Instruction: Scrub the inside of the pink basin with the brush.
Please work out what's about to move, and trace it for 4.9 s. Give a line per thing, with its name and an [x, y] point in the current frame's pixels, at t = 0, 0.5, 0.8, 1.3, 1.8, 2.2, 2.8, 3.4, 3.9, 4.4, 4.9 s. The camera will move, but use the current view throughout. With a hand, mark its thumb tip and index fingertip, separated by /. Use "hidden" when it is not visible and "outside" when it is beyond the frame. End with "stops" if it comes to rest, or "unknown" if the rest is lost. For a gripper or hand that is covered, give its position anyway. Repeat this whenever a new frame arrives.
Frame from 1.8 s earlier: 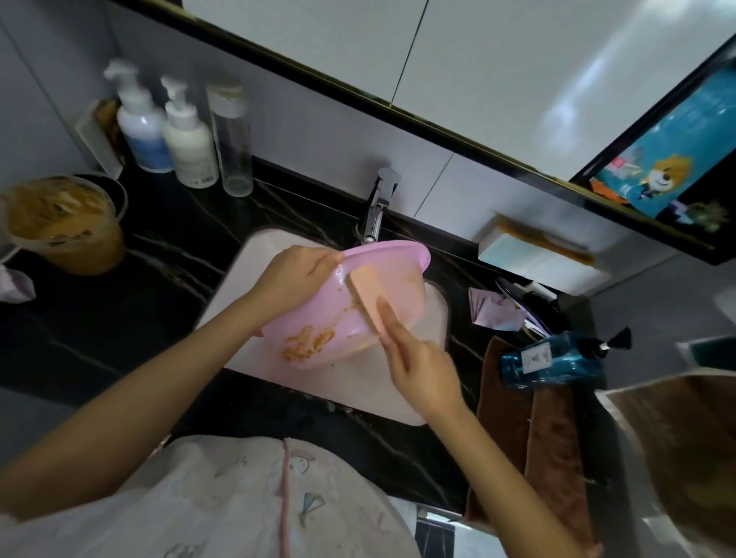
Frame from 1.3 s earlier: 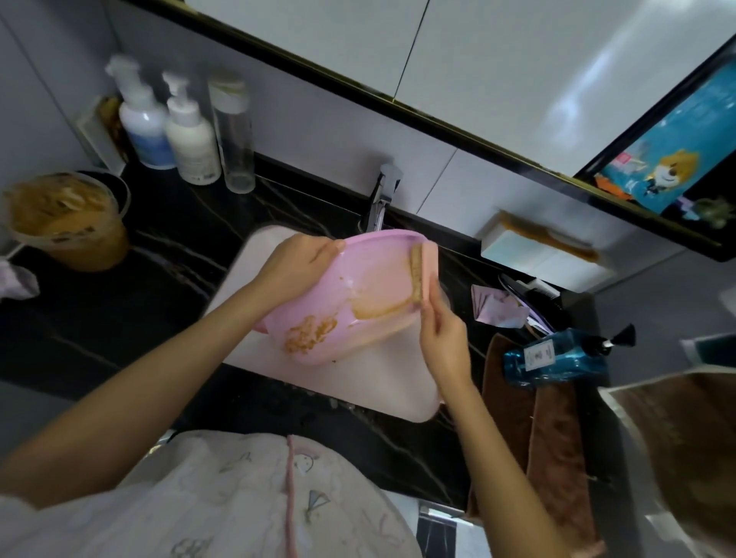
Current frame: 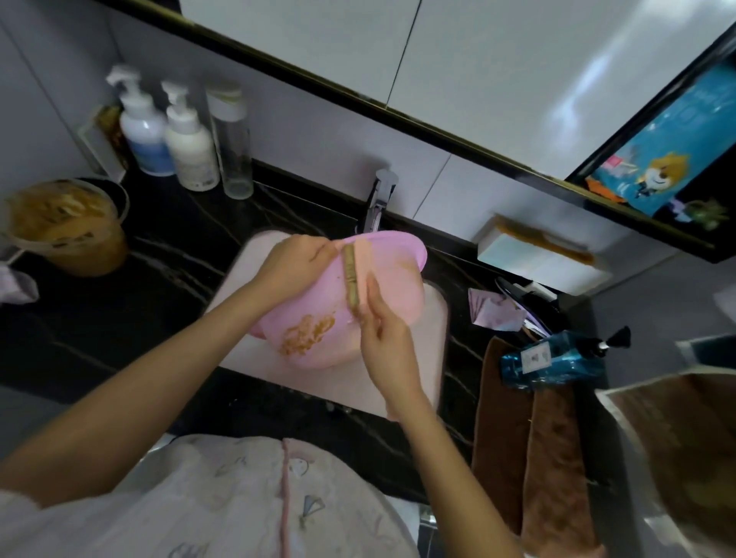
pink plastic basin: [336, 299] [358, 326] [358, 323] [348, 310] [361, 306] [366, 303] [363, 306] [369, 315] [381, 323] [375, 307] [365, 302]
peach scrub brush: [367, 301] [428, 304] [415, 310] [389, 321] [451, 322] [434, 337] [432, 299] [407, 323] [447, 316] [437, 331] [391, 328]
left hand: [336, 236]/[324, 265] [368, 265]/[355, 292] [366, 264]/[357, 291] [328, 261]/[345, 261] [318, 274]/[311, 295] [321, 260]/[315, 283] [324, 269]/[314, 294] [341, 283]/[329, 306] [368, 287]/[352, 309] [364, 257]/[341, 284] [365, 249]/[339, 274]
right hand: [365, 307]/[370, 272] [421, 287]/[426, 290] unknown

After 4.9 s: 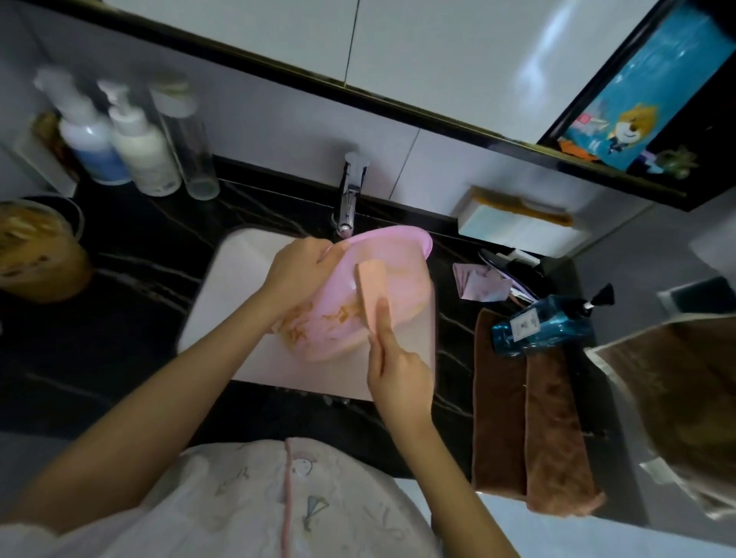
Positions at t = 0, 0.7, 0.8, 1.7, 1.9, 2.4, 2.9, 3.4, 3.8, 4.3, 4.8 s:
peach scrub brush: [378, 316] [384, 300] [425, 297] [408, 282] [430, 294] [380, 301] [415, 287] [380, 306] [358, 311] [370, 307] [418, 297]
left hand: [342, 239]/[319, 268] [340, 242]/[335, 265] [327, 236]/[318, 266] [274, 273]/[272, 293] [286, 272]/[276, 299] [308, 248]/[295, 279] [309, 259]/[295, 291] [328, 272]/[312, 300] [323, 272]/[312, 296] [306, 260]/[302, 284] [298, 246]/[297, 271]
right hand: [374, 337]/[386, 299] [380, 309]/[391, 271] [420, 295]/[431, 269] [405, 290]/[419, 251] [427, 297]/[436, 272] [373, 327]/[389, 287] [409, 297]/[422, 264] [371, 312]/[383, 286] [344, 324]/[382, 286] [367, 325]/[387, 286] [412, 305]/[433, 279]

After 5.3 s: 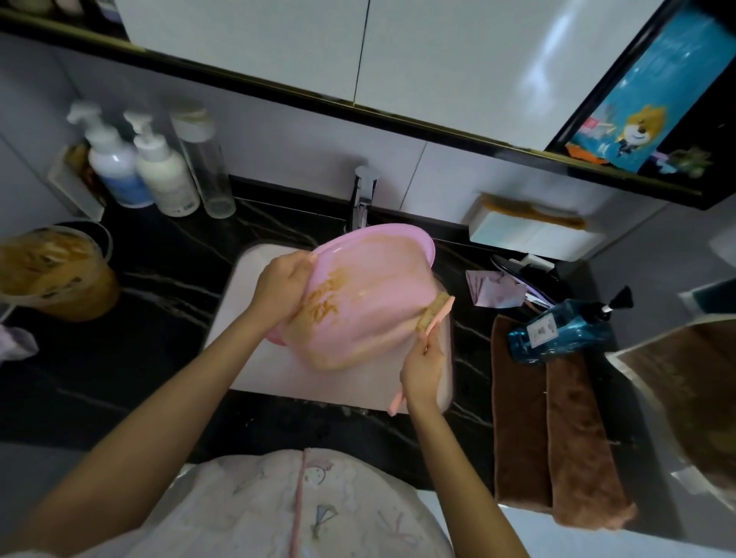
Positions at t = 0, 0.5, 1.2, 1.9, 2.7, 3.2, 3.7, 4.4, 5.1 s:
peach scrub brush: [425, 334] [432, 323] [410, 300] [390, 319] [383, 342] [406, 318] [409, 300] [377, 303] [379, 307]
left hand: [308, 255]/[312, 278] [308, 260]/[312, 283] [289, 303]/[283, 315] [313, 249]/[312, 271] [321, 247]/[316, 268] [320, 243]/[317, 267] [325, 246]/[319, 275] [319, 279]/[331, 268] [321, 282]/[315, 307]
right hand: [425, 331]/[429, 317] [426, 318]/[436, 297] [404, 316]/[415, 276] [401, 347]/[405, 308] [392, 359]/[395, 318] [412, 336]/[419, 296] [408, 315]/[419, 280] [370, 322]/[398, 276] [371, 328]/[396, 285]

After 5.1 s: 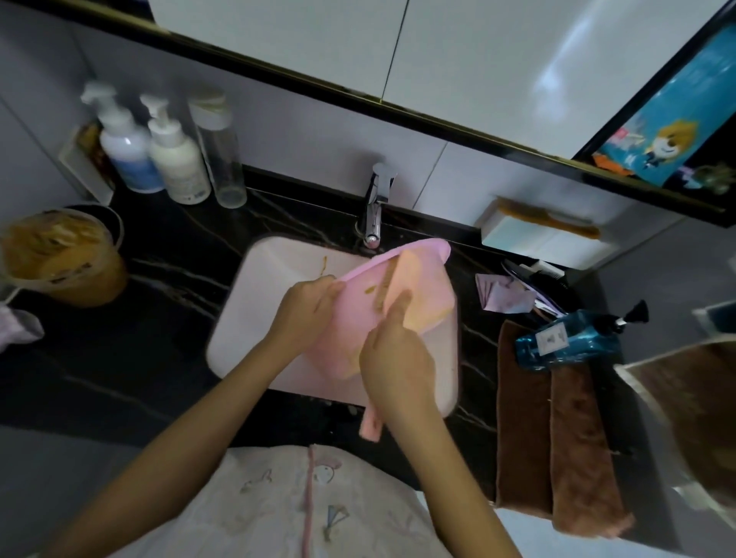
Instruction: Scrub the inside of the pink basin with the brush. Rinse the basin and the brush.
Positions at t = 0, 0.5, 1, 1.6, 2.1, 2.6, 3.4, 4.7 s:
pink plastic basin: [368, 306] [379, 308] [374, 304] [367, 299] [357, 287] [358, 283] [357, 285] [341, 321]
peach scrub brush: [396, 311] [449, 310] [426, 305] [432, 324] [420, 337] [331, 344] [349, 374] [469, 359]
left hand: [337, 281]/[330, 306] [348, 275]/[347, 300] [346, 266]/[349, 292] [338, 259]/[349, 280] [313, 232]/[325, 250] [312, 241]/[317, 257] [303, 246]/[310, 261] [313, 424]/[309, 381]
right hand: [386, 332]/[413, 289] [442, 320]/[466, 286] [421, 328]/[432, 290] [438, 352]/[443, 313] [414, 335]/[425, 322] [335, 340]/[358, 320] [339, 367]/[327, 378] [457, 360]/[461, 329]

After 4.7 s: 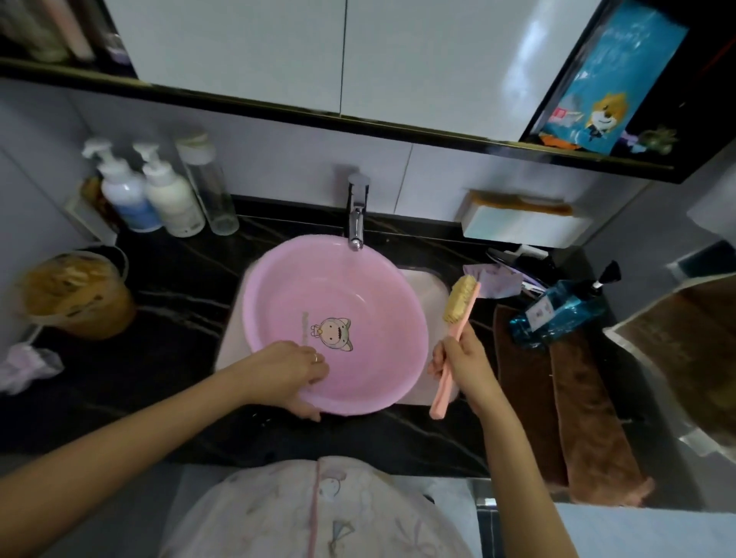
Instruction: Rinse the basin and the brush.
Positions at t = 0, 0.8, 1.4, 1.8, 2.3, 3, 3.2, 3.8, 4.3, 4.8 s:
pink plastic basin: [336, 323] [332, 321] [332, 321] [332, 321] [332, 321] [332, 321] [332, 321] [332, 321] [334, 319] [324, 309]
peach scrub brush: [455, 336] [426, 297] [421, 302] [421, 301] [432, 314] [423, 324] [423, 325] [387, 308] [374, 299] [385, 296]
left hand: [316, 416]/[309, 379] [358, 197]/[365, 203] [361, 187]/[364, 191] [335, 189]/[354, 198] [369, 250]/[372, 258] [378, 260]/[370, 266] [383, 273]/[381, 268] [352, 289]/[352, 274] [262, 290]/[239, 259] [255, 264]/[257, 242]
right hand: [444, 338]/[445, 310] [419, 303]/[423, 274] [415, 310]/[418, 283] [414, 311]/[416, 282] [425, 322]/[424, 295] [418, 328]/[421, 305] [417, 330]/[422, 308] [386, 305]/[376, 309] [372, 297]/[361, 296] [383, 292]/[369, 298]

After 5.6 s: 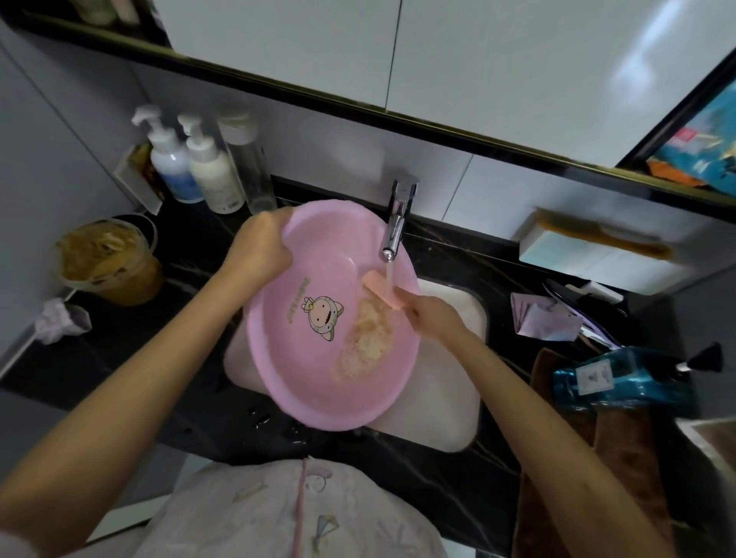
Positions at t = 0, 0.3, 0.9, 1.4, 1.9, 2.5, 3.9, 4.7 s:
pink plastic basin: [332, 314] [332, 313] [331, 312] [331, 312] [329, 312] [321, 304] [326, 325] [327, 325]
peach scrub brush: [400, 301] [396, 335] [409, 271] [411, 298] [376, 372] [303, 340] [309, 343] [305, 335]
left hand: [276, 246]/[298, 212] [278, 243]/[299, 213] [287, 232]/[311, 189] [288, 231]/[312, 191] [288, 232]/[313, 198] [281, 223]/[309, 188] [272, 251]/[302, 218] [276, 249]/[302, 215]
right hand: [408, 309]/[396, 288] [395, 330]/[395, 324] [410, 266]/[389, 261] [412, 296]/[392, 285] [369, 370]/[369, 374] [312, 347]/[296, 322] [311, 348]/[309, 316] [306, 343]/[301, 305]

